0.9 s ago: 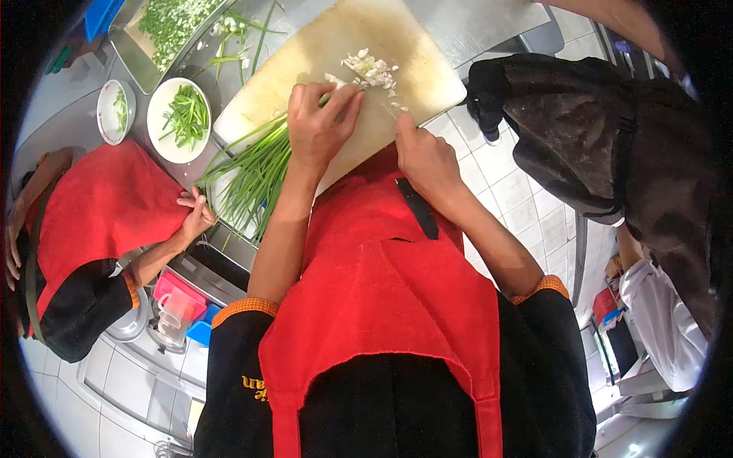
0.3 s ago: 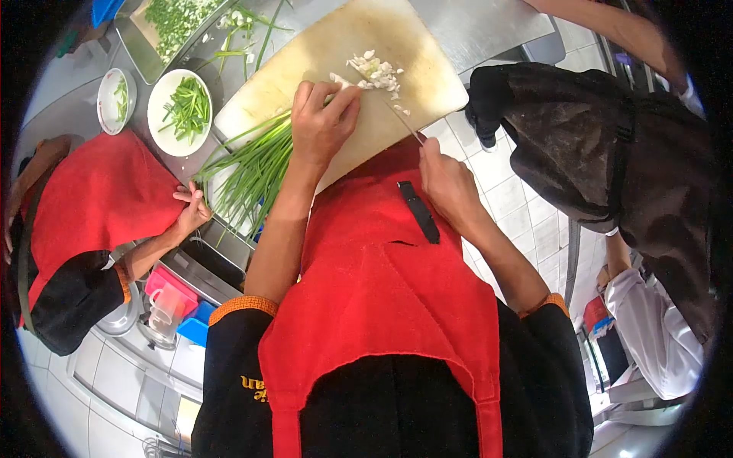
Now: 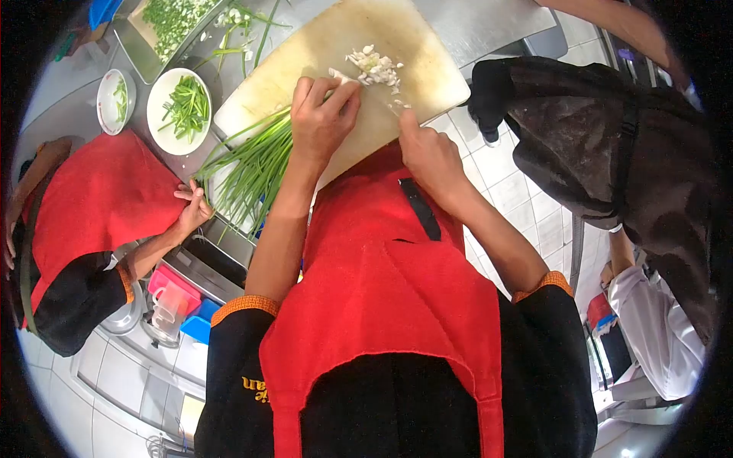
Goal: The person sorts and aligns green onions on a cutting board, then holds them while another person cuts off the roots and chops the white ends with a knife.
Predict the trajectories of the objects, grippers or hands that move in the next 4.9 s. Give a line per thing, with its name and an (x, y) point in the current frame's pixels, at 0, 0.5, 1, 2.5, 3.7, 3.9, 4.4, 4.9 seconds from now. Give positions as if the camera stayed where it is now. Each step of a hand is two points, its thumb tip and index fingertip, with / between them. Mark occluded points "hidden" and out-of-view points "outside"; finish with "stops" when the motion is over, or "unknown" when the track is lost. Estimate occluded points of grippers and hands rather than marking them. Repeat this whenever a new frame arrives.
white-handled kitchen knife: (395, 113) (396, 120) (411, 134) (409, 46) (398, 39) stops
bunch of green onions: (269, 150) (268, 148) (267, 147) (289, 145) (289, 145) (289, 145) (256, 158) (250, 165)
pile of chopped white onion pieces: (376, 66) (376, 66) (376, 66) (376, 66) (376, 66) (376, 66) (376, 66) (350, 61)
right hand: (409, 136)/(414, 133) (410, 143)/(418, 140) (427, 159)/(433, 156) (415, 74)/(416, 49) (376, 40)/(370, 30) (351, 36)/(345, 28) (387, 118)/(382, 63) (323, 86)/(314, 42)

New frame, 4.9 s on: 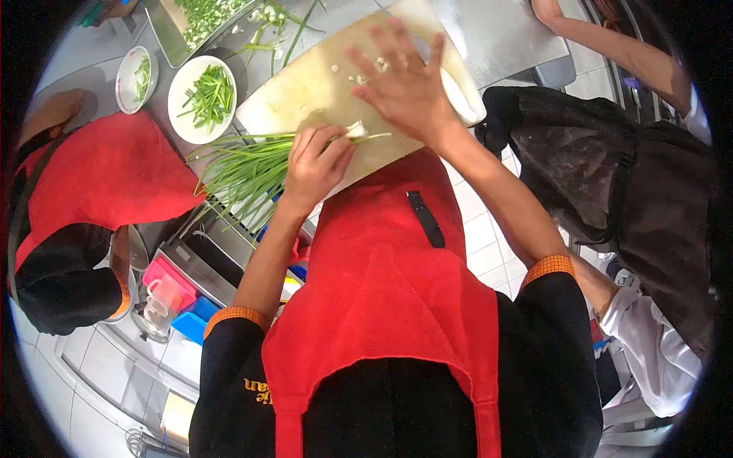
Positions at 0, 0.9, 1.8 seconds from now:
left hand: (350, 150)/(346, 142) (338, 155)/(330, 149) (337, 158)/(334, 150)
right hand: (351, 93)/(349, 49) (386, 132)/(386, 95) (366, 152)/(370, 137)

